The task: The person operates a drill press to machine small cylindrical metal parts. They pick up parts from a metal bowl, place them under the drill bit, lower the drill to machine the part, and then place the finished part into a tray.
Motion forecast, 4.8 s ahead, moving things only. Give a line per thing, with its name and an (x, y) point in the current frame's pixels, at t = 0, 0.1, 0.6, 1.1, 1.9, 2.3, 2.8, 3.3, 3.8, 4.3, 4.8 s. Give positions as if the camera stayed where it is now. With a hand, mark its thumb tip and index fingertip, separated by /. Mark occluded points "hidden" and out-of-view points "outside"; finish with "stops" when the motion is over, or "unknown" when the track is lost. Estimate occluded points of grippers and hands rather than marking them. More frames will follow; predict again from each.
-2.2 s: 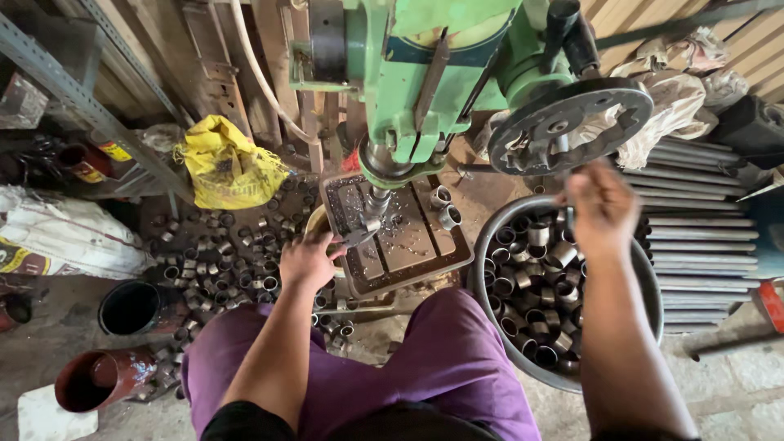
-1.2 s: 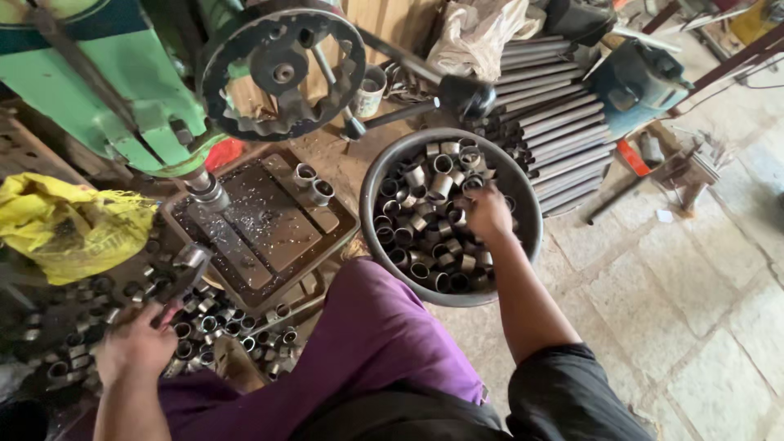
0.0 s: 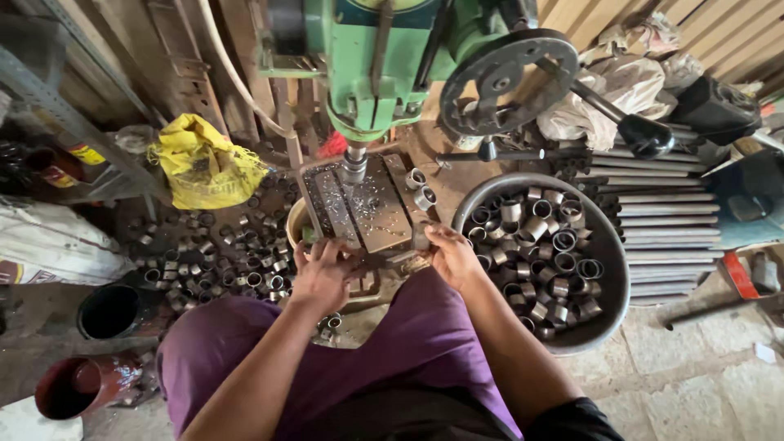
drill press feed wheel with lever: (510, 83) (510, 83) (510, 83) (523, 97) (528, 98) (542, 104) (541, 103) (542, 104) (548, 102) stops
red-handled pliers: (380, 258) (379, 254) (352, 247) (335, 228) stops
short steel sleeve: (423, 235) (416, 240) (375, 232) (353, 210) stops
left hand: (357, 271)/(360, 264) (355, 270)/(363, 263) (334, 257)/(334, 248) (323, 238)/(317, 227) (325, 239)/(317, 221) (322, 238)/(317, 220) (326, 234)/(316, 224) stops
right hand: (430, 227)/(428, 227) (424, 229)/(416, 227) (432, 220)/(438, 213) (601, 124)/(612, 115) (574, 131)/(572, 121) (533, 158)/(532, 155) (518, 156)/(519, 165) (513, 152)/(514, 160) (514, 153)/(517, 160) (511, 149)/(512, 152) (527, 142)/(521, 161)

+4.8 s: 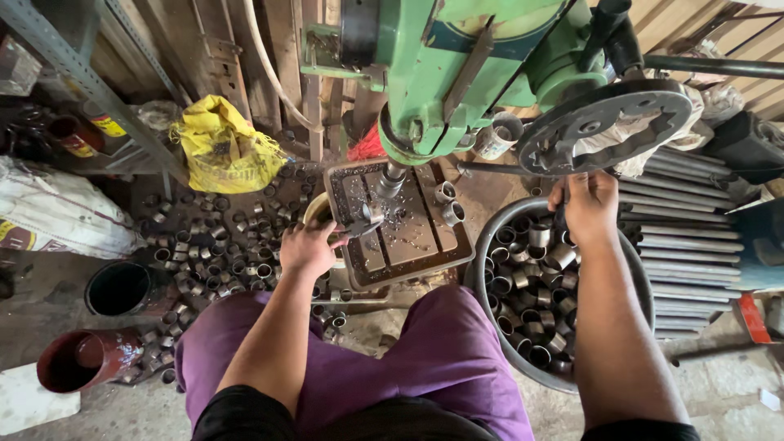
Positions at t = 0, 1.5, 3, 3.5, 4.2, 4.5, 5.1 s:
drill press feed wheel with lever: (603, 127) (604, 135) (618, 122) (620, 114) stops
red-handled pliers: (354, 230) (353, 234) (349, 226) (345, 227) (256, 263) (251, 256) (400, 280)
short steel sleeve: hidden hidden hidden hidden (531, 261) (523, 254) (436, 258)
left hand: (346, 240)/(335, 230) (341, 246)/(335, 231) (337, 238)/(330, 220) (330, 241)/(323, 224) (262, 268)/(223, 248) (258, 266)/(229, 255) (375, 310)/(387, 292)
right hand: (572, 164)/(562, 182) (730, 73)/(698, 73) (689, 215)/outside (567, 254)/(560, 251) (528, 262)/(527, 257) (535, 252)/(532, 244) (448, 251)/(441, 249)

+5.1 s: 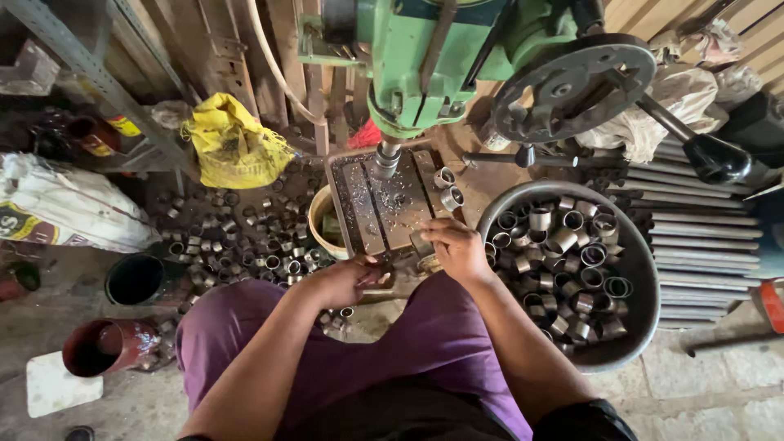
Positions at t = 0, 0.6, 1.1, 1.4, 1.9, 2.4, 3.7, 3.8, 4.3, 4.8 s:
drill press feed wheel with lever: (573, 91) (573, 91) (572, 105) (578, 107) (580, 107) (576, 107) (590, 107) (589, 106) (591, 109) (598, 119)
red-handled pliers: (390, 266) (366, 249) (349, 221) stops
short steel sleeve: (423, 243) (395, 234) (370, 205) stops
left hand: (364, 294)/(376, 278) (341, 265)/(342, 238) (340, 230)/(330, 221) (342, 231)/(331, 221) (342, 229)/(331, 221) (344, 229)/(330, 220) (343, 232)/(331, 225) stops
right hand: (435, 236)/(426, 234) (433, 227)/(428, 217) (661, 126)/(673, 132) (579, 171)/(583, 172) (588, 168)/(584, 176) (556, 161)/(555, 173) (545, 158)/(546, 169) (545, 157)/(545, 166) (538, 156)/(535, 166) (614, 41)/(595, 38)

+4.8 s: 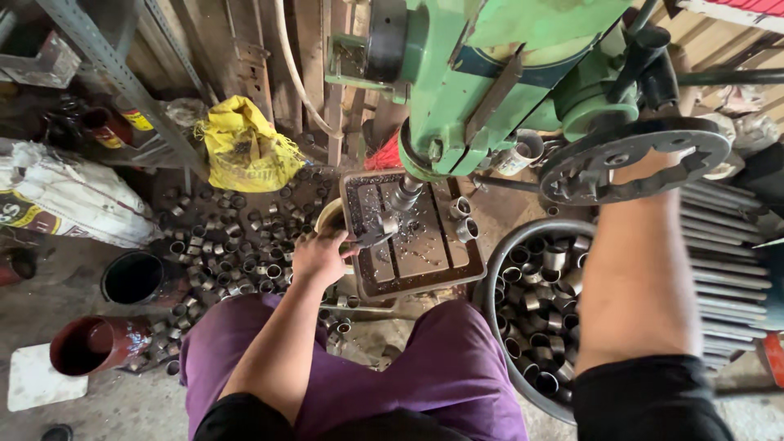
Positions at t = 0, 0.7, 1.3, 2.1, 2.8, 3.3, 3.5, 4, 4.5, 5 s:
drill press feed wheel with lever: (633, 162) (628, 163) (617, 152) (655, 150) (651, 148) (651, 148) (651, 148) (651, 148) (651, 148) (644, 161)
red-handled pliers: (366, 240) (363, 238) (363, 238) (371, 231) (300, 228) (307, 248) (362, 257) (418, 280) (399, 268) (369, 239)
short steel sleeve: (388, 224) (385, 224) (385, 223) (393, 217) (325, 213) hidden hidden hidden hidden hidden
short steel sleeve: hidden hidden hidden hidden hidden (605, 339) (591, 307) (448, 262) (427, 254) (391, 225)
left hand: (356, 251)/(346, 237) (353, 248)/(342, 237) (352, 247)/(341, 237) (361, 243)/(347, 229) (285, 262)/(283, 242) (296, 273)/(306, 256) (334, 281)/(347, 276) (383, 298)/(403, 289) (370, 277)/(370, 267) (360, 247)/(349, 236)
right hand: (655, 86)/(636, 80) (618, 218)/(622, 211) (599, 211)/(608, 187) (715, 240)/outside (624, 338)/(632, 334) (599, 331)/(618, 326) (576, 313)/(600, 299) (458, 269)/(467, 237) (462, 258)/(473, 233) (748, 211)/(774, 190)

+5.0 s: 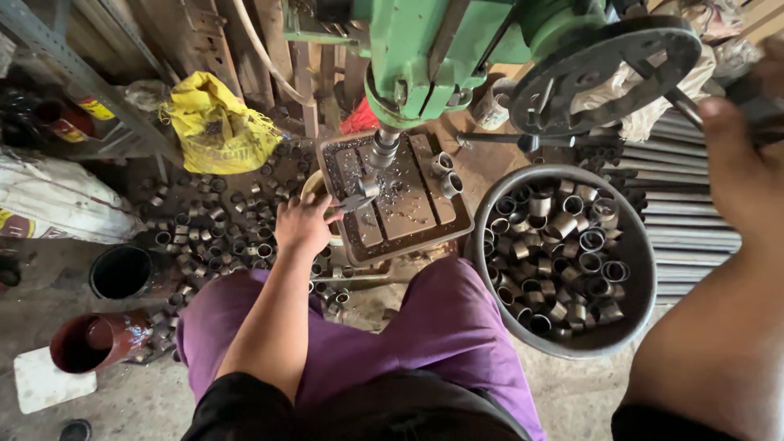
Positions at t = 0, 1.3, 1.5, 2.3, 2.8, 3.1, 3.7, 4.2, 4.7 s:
drill press feed wheel with lever: (603, 78) (603, 75) (606, 78) (615, 75) (624, 72) (616, 81) (616, 87) (609, 82) (602, 79)
right hand: (711, 121)/(736, 97) (571, 146)/(570, 145) (571, 149)/(572, 147) (563, 143)/(565, 135) (575, 122)/(552, 126) (636, 13)/(602, 11) (577, 141)/(568, 135) (586, 145)/(589, 153) (573, 139)/(576, 148)

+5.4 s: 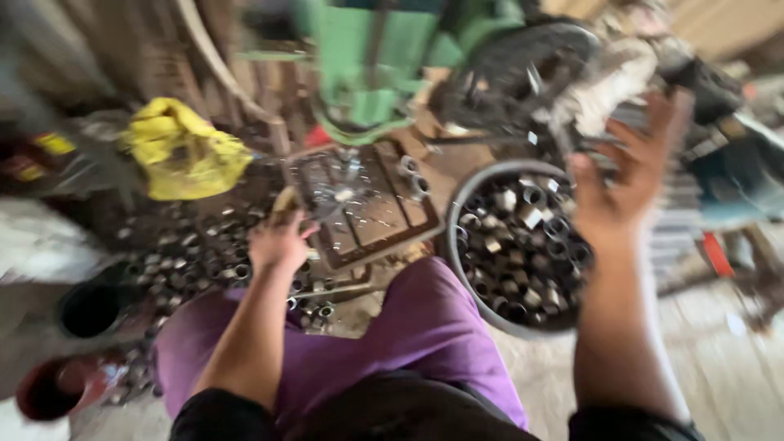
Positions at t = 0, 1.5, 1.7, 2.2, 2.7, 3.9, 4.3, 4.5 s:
drill press feed wheel with lever: (524, 83) (511, 74) (511, 74) (511, 74) (511, 74) (538, 98) stops
red-handled pliers: (321, 213) (216, 249) (233, 238) (370, 254) (359, 256) (318, 230) stops
short steel sleeve: hidden hidden (495, 223) (397, 231) (386, 231) (337, 211) stops
left hand: (311, 226)/(299, 216) (224, 267)/(197, 251) (241, 276)/(229, 252) (341, 284)/(356, 272) (328, 277)/(343, 264) (309, 240)/(294, 234) stops
right hand: (590, 163)/(693, 120) (501, 219)/(505, 214) (486, 220)/(486, 218) (410, 230)/(406, 215) (395, 225)/(393, 225) (624, 130)/(622, 116) (530, 157)/(524, 160) (547, 155)/(539, 153)

